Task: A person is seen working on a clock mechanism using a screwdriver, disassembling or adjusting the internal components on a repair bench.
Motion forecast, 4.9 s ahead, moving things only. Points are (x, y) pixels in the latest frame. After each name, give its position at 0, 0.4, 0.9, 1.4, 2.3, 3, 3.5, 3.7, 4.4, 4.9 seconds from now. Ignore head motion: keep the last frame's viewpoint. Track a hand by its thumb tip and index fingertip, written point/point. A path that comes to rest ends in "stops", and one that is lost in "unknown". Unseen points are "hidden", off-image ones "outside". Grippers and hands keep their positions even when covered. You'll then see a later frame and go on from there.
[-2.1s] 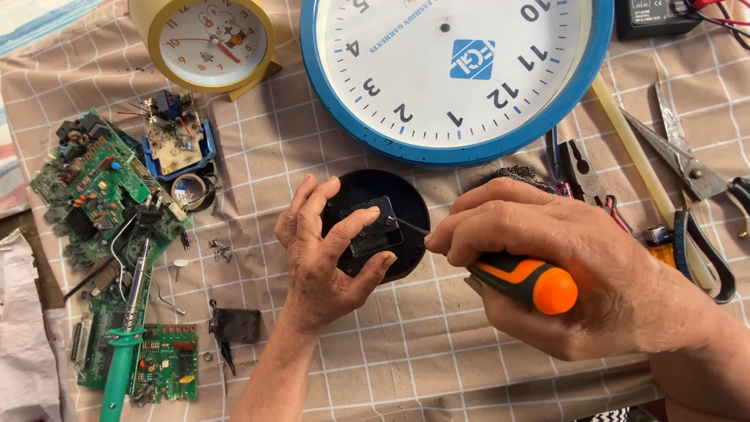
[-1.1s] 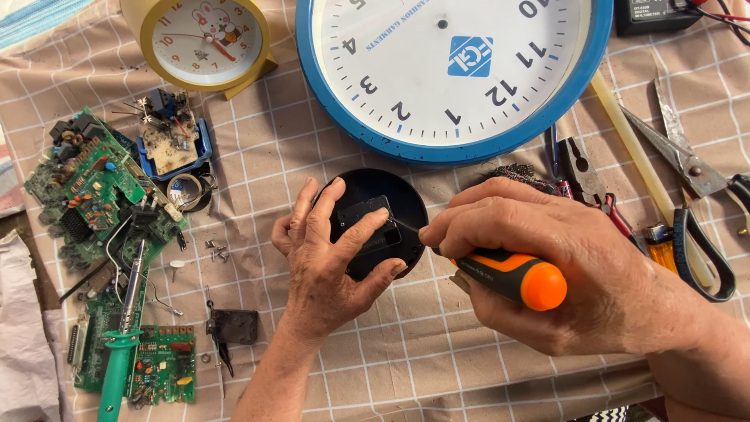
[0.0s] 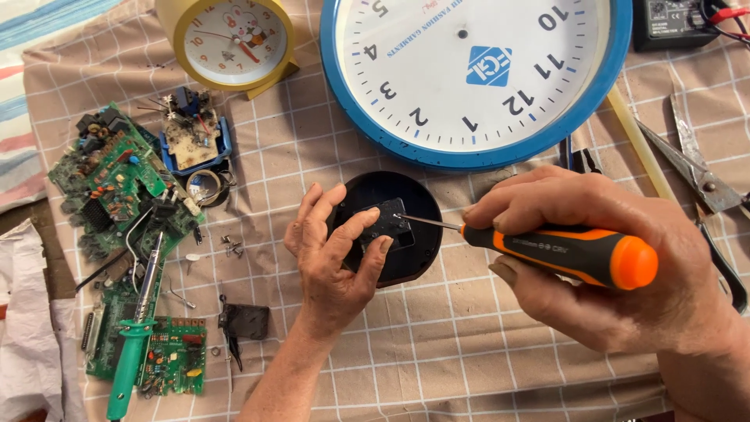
orange and black screwdriver: (533, 245) (533, 251) (521, 255) (527, 246) (525, 243) (535, 242) (535, 227) (543, 227) (546, 222) (562, 190)
left hand: (383, 238)/(373, 215) (383, 236)/(378, 218) (380, 235)/(379, 225) (373, 231)/(373, 229) (360, 237)/(370, 243) (368, 235)/(370, 236) (367, 242)/(365, 241) (364, 239)/(363, 240) (367, 237)/(361, 233) (340, 218)/(323, 191)
right hand: (502, 260)/(503, 222) (504, 271)/(502, 227) (499, 274)/(496, 235) (500, 267)/(509, 219) (497, 267)/(509, 214) (505, 261)/(523, 208) (510, 245)/(526, 196) (521, 252)/(532, 194) (523, 248)/(535, 193) (539, 208)/(552, 165)

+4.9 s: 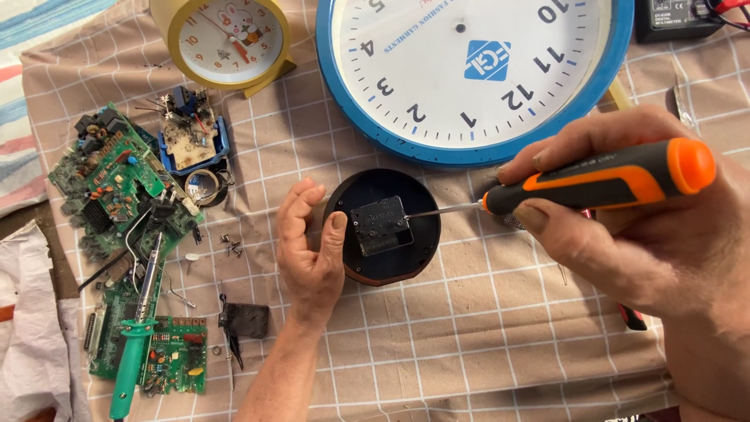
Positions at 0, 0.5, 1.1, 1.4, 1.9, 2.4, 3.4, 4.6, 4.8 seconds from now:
orange and black screwdriver: (560, 189) (535, 177) (530, 169) (524, 169) (521, 173) (514, 177) (493, 222) (416, 217) (424, 216)
left hand: (337, 217)/(320, 191) (338, 218)/(326, 195) (338, 220)/(326, 197) (337, 219)/(327, 197) (338, 219)/(329, 196) (342, 219)/(333, 193) (339, 219)/(338, 188) (328, 207)/(335, 181) (329, 206)/(336, 180)
right hand: (537, 207)/(549, 163) (501, 196)/(523, 153) (495, 192)/(523, 146) (492, 194)/(520, 148) (482, 195)/(512, 155) (476, 204)/(505, 158) (456, 238)/(485, 199) (432, 239)/(439, 156) (427, 237)/(452, 155)

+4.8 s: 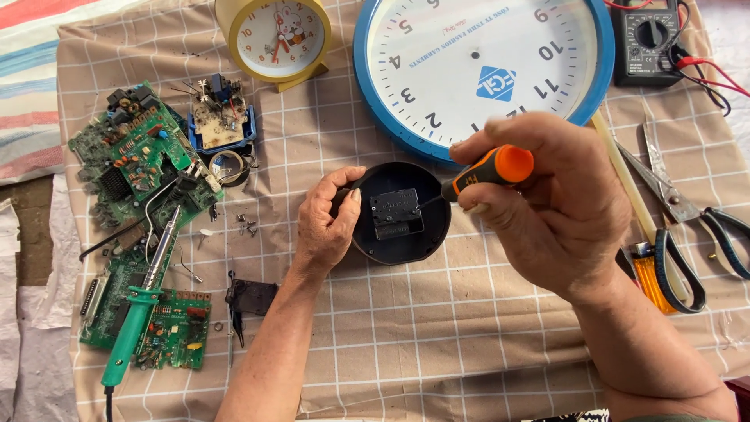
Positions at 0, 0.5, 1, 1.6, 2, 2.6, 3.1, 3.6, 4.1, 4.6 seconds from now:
orange and black screwdriver: (473, 178) (476, 178) (476, 179) (477, 175) (456, 190) (474, 183) (463, 175) (458, 196) (466, 191) (471, 197)
right hand: (473, 197)/(503, 129) (472, 202)/(524, 141) (466, 209)/(517, 146) (474, 194)/(519, 144) (461, 219)/(491, 155) (456, 207)/(501, 151) (488, 192)/(473, 148) (477, 215)/(458, 172) (464, 216)/(468, 160) (455, 230)/(497, 167)

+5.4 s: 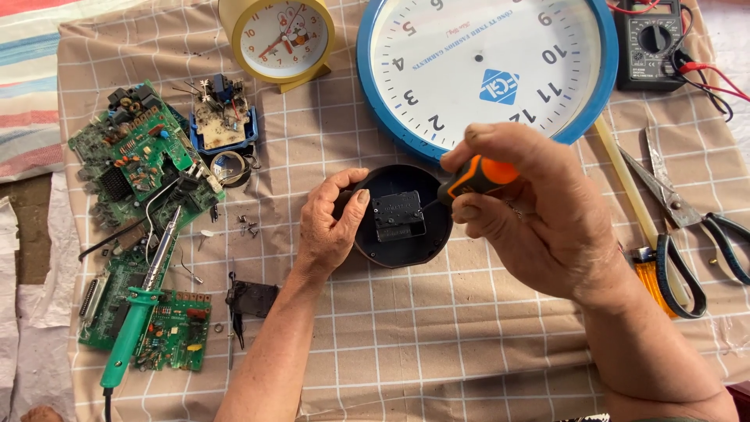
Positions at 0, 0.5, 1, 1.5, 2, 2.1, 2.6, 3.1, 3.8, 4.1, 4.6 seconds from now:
orange and black screwdriver: (468, 181) (477, 184) (477, 185) (471, 180) (460, 197) (464, 188) (463, 184) (458, 207) (457, 209) (465, 195) (465, 211)
left hand: (364, 194)/(365, 176) (364, 195)/(365, 176) (363, 194)/(365, 176) (364, 194)/(365, 175) (364, 194)/(365, 175) (364, 194)/(365, 174) (364, 194)/(365, 175) (365, 194)/(364, 175) (366, 194)/(365, 175) (377, 205)/(369, 176) (377, 208)/(387, 196)
right hand: (468, 202)/(480, 142) (474, 207)/(523, 150) (468, 213)/(508, 148) (488, 199)/(494, 147) (481, 218)/(467, 166) (484, 207)/(482, 156) (475, 209)/(482, 151) (468, 228)/(455, 184) (461, 232)/(453, 181) (456, 225)/(485, 164) (471, 239)/(462, 191)

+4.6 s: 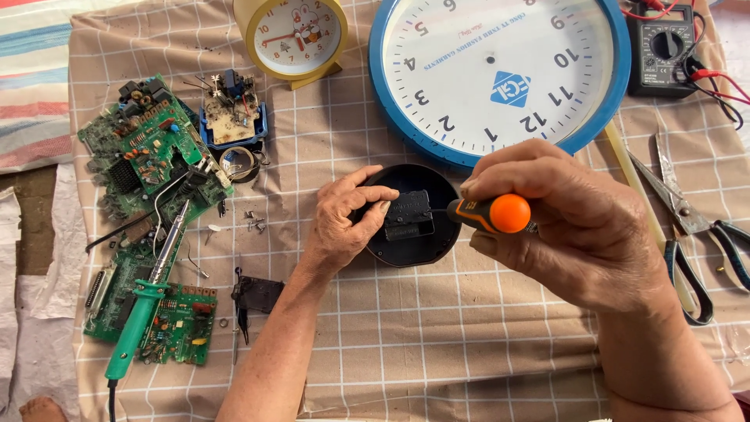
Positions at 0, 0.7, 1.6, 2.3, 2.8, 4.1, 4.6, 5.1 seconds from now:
orange and black screwdriver: (478, 212) (486, 199) (486, 204) (477, 207) (483, 208) (460, 188) (458, 188) (435, 204)
left hand: (384, 208)/(394, 196) (384, 209)/(395, 198) (384, 209)/(395, 198) (384, 209)/(396, 198) (386, 210)/(396, 199) (362, 188)/(375, 164) stops
right hand: (484, 241)/(476, 192) (483, 220)/(497, 155) (478, 235)/(501, 176) (460, 234)/(495, 185) (472, 238)/(514, 188) (473, 203)/(490, 143) (470, 203)/(487, 144) (444, 224)/(460, 158)

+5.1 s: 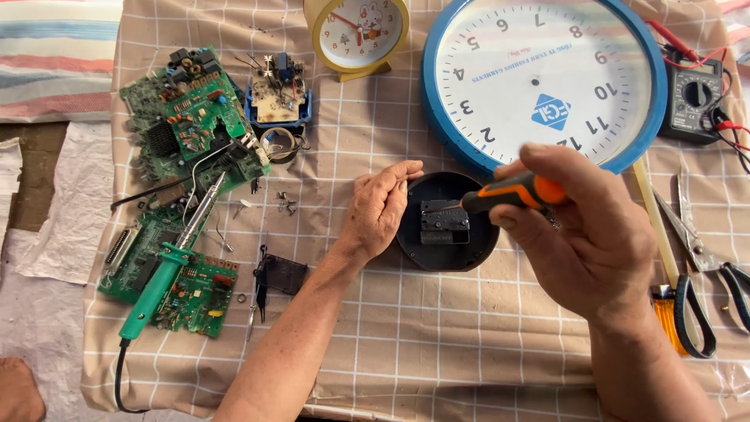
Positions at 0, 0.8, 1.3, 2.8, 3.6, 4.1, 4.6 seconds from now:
orange and black screwdriver: (499, 196) (453, 188) (460, 191) (472, 199) (477, 201) (471, 205) (467, 208)
right hand: (503, 217)/(535, 154) (477, 204)/(455, 156) (472, 208)/(458, 162) (466, 223)/(483, 175) (470, 228)/(492, 180) (458, 231)/(483, 180) (464, 231)/(471, 187)

